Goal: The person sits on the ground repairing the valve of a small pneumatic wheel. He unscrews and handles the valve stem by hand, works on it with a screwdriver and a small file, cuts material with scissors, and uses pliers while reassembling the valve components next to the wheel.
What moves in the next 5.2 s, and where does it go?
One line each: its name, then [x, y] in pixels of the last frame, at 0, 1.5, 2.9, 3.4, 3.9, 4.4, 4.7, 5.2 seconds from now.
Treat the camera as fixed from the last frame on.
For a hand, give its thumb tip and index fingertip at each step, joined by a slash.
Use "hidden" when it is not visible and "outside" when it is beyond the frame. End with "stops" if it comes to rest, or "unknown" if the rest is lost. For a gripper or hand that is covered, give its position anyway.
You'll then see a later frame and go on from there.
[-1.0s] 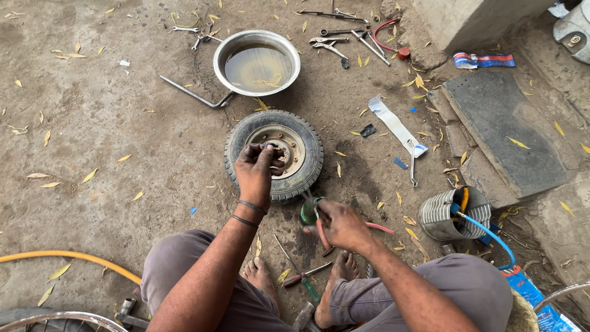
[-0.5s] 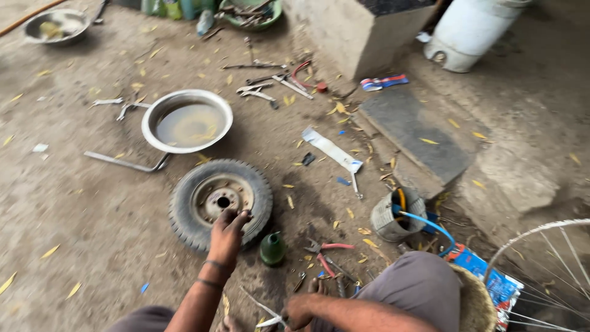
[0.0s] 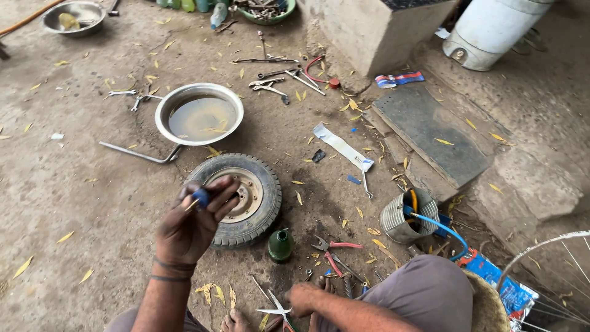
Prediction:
left hand: [188, 200]/[198, 190] [255, 219]/[252, 207] [271, 221]/[266, 223] [271, 222]/[265, 224] [272, 222]/[268, 224] [272, 222]/[268, 223] [274, 222]/[269, 222] [275, 213]/[273, 213]
right hand: [291, 317]/[289, 302] [292, 273]/[300, 253] [296, 266]/[302, 260] [299, 278]/[303, 266] [305, 283]/[307, 271] [310, 281]/[312, 265] [308, 281]/[312, 269] [338, 201]/[341, 201]

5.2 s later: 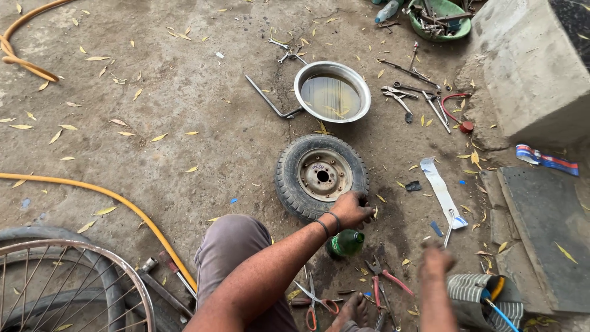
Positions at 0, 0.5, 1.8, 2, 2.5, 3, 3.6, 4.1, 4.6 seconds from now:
tire valve stem: hidden hidden [368, 210] [371, 211] [377, 215] [377, 218] stops
small metal valve nut: hidden [495, 219] [386, 214] [385, 214] [387, 214] [388, 217] [393, 219] [394, 220] [388, 218]
left hand: [374, 210]/[369, 209] [371, 218]/[367, 217] [380, 207]/[373, 212] [380, 209]/[374, 213] stops
right hand: [427, 236]/[429, 237] [489, 225]/[498, 219] [389, 220]/[392, 210] [389, 222]/[392, 211] [390, 223]/[395, 214] [392, 223]/[392, 213] [397, 221]/[396, 212] [397, 226]/[397, 216] [394, 224]/[395, 214]

